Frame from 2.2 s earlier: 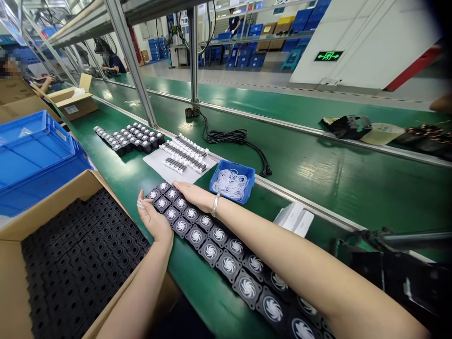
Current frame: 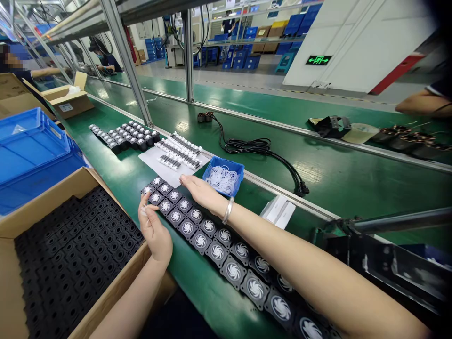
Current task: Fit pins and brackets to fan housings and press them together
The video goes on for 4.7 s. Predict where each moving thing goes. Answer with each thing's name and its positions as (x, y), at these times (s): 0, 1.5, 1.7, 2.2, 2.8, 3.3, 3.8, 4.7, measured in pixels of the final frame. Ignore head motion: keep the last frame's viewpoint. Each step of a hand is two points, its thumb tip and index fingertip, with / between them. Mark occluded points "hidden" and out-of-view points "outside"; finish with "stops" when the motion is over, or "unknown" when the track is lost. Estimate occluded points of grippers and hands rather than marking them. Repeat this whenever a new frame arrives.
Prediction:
bunch of small metal pins: (144, 210) (163, 230) (167, 237) (155, 233) (156, 230) (161, 228) (149, 223) (158, 218)
small metal pin: hidden hidden (164, 235) (170, 211) (170, 216) hidden hidden hidden
small metal pin: hidden hidden hidden hidden hidden (156, 226) (169, 190) hidden
left hand: (148, 209)/(159, 209) (166, 232)/(176, 242) (171, 238)/(181, 255) (160, 234)/(169, 240) (160, 232)/(170, 237) (164, 230)/(175, 243) (153, 222)/(162, 228) (159, 220)/(170, 225)
right hand: (180, 176)/(175, 184) (164, 219)/(169, 213) (163, 237)/(173, 244) (171, 211)/(171, 213) (170, 216)/(174, 216) (158, 228)/(166, 234) (170, 189)/(169, 190) (166, 192)/(164, 186)

